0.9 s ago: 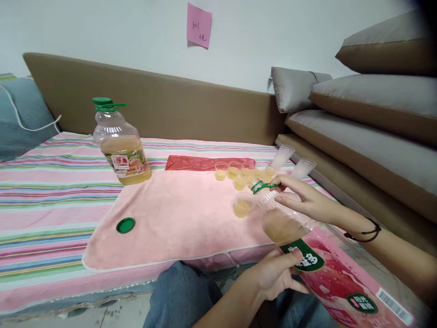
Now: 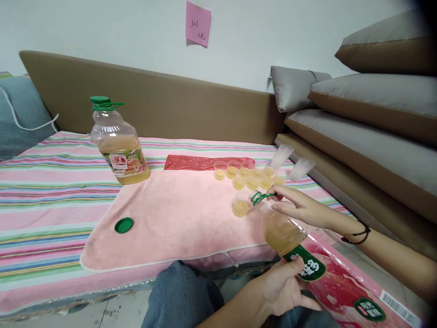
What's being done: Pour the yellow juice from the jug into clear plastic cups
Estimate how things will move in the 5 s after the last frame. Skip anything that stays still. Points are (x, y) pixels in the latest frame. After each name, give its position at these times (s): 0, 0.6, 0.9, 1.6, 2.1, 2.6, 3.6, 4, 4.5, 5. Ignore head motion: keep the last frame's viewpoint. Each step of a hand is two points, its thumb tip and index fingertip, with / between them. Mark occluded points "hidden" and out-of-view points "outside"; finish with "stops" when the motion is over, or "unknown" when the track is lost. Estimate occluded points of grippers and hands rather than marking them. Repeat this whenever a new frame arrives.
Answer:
large juice jug with pink label and green handle: (320, 270) (319, 270) (318, 270) (312, 260) (310, 253) (234, 209) (152, 186) (149, 183) (151, 179) (147, 176)
left hand: (304, 263)/(320, 258) (304, 264)/(328, 269) (303, 266)/(329, 269) (300, 256)/(311, 247) (315, 270)/(309, 241) (232, 229)/(218, 205) (160, 202)/(142, 199) (153, 199)/(139, 187) (144, 190)/(133, 179) (134, 185)/(127, 175)
right hand: (272, 204)/(268, 201) (270, 207)/(267, 205) (270, 208)/(266, 206) (270, 199)/(266, 196) (298, 200)/(291, 185) (252, 178)/(252, 160) (172, 167)/(159, 151) (169, 164)/(152, 151) (248, 176)/(249, 159) (264, 201)/(265, 192)

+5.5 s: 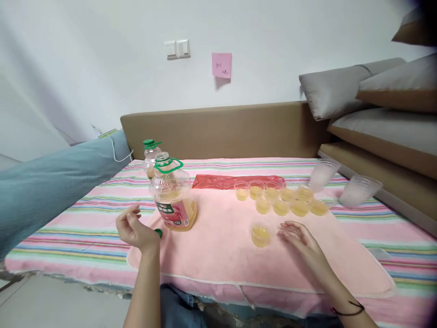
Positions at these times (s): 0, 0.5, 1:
left hand: (135, 212)/(141, 208) (249, 235)/(247, 214) (267, 240)/(251, 207)
right hand: (284, 232)/(285, 225) (279, 234)/(274, 233) (277, 230)/(273, 231)

